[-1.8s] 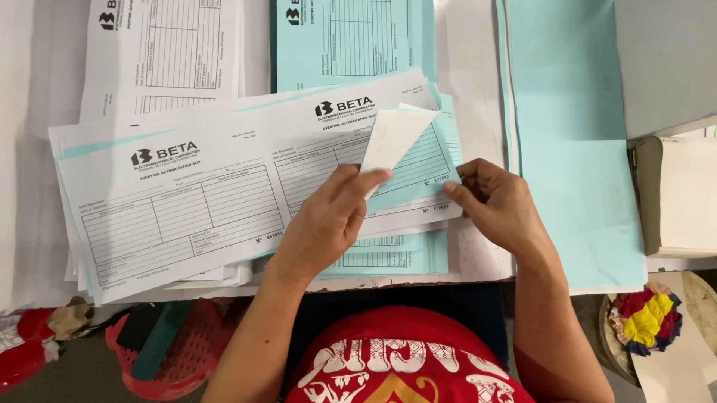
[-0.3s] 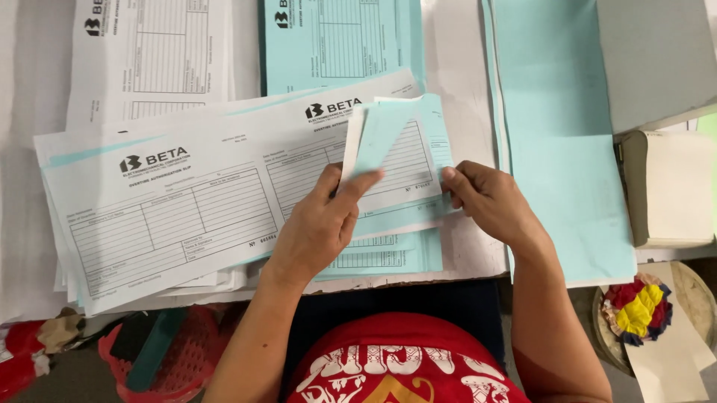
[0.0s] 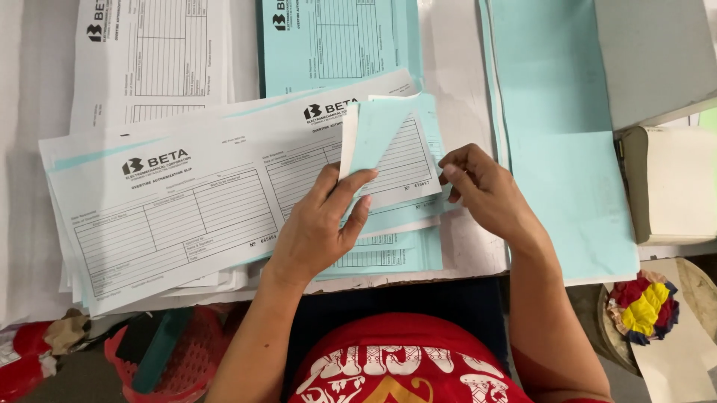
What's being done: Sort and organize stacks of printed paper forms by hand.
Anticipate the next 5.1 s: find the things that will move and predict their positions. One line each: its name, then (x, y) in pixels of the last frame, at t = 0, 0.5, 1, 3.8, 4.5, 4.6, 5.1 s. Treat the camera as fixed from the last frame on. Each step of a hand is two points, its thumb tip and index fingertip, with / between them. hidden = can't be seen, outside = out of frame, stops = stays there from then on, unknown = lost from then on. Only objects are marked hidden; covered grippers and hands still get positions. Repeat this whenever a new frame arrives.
bunch of white and blue forms: (241, 193) (244, 194) (256, 194) (72, 161) (250, 194) (248, 196) (243, 196)
blue printed form: hidden hidden hidden (501, 189) (338, 62) stops
left hand: (367, 198)/(372, 171) (398, 242)/(375, 177) (349, 186)/(345, 156) outside (393, 233)/(376, 206) (398, 240)/(376, 209) (399, 261)/(372, 208)
right hand: (446, 164)/(443, 174) (441, 170)/(447, 141) (472, 161)/(471, 141) (652, 170)/(653, 139) (444, 166)/(417, 169) (453, 158)/(416, 166) (425, 187)/(420, 166)

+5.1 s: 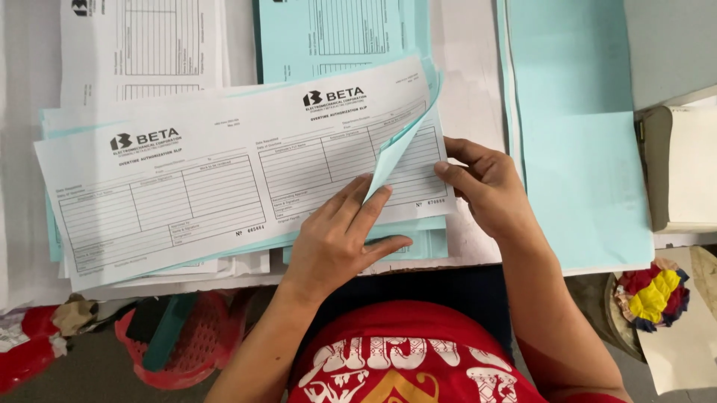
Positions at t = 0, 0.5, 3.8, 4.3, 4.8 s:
bunch of white and blue forms: (249, 177) (248, 178) (201, 97) (162, 87) (4, 83)
blue printed form: hidden hidden (330, 176) (323, 92) outside
blue printed form: hidden hidden hidden (286, 146) (416, 136)
left hand: (410, 245)/(383, 190) (337, 194)/(324, 167) (137, 10)/(182, 28) outside outside
right hand: (439, 168)/(433, 146) (459, 163)/(475, 125) unknown

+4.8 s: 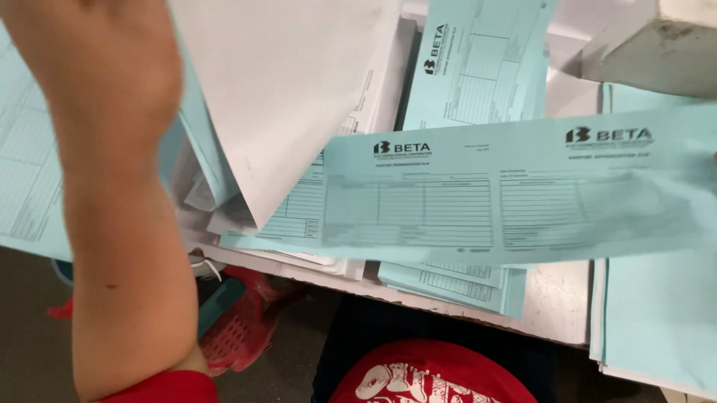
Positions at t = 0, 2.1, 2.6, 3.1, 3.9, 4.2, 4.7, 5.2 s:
bunch of white and blue forms: (269, 101) (148, 191) (163, 145) outside (465, 160) (420, 169) (437, 130) (392, 154)
blue printed form: hidden (414, 218) (421, 156) (432, 283) stops
left hand: outside/(137, 11) (50, 266)/outside unknown
right hand: (677, 237)/(664, 203) (534, 204)/(539, 177) (495, 73)/(487, 40) (444, 49)/(457, 5) (528, 208)/(522, 181) (529, 125)/(524, 99) (598, 148)/(615, 113) (533, 177)/(545, 157)

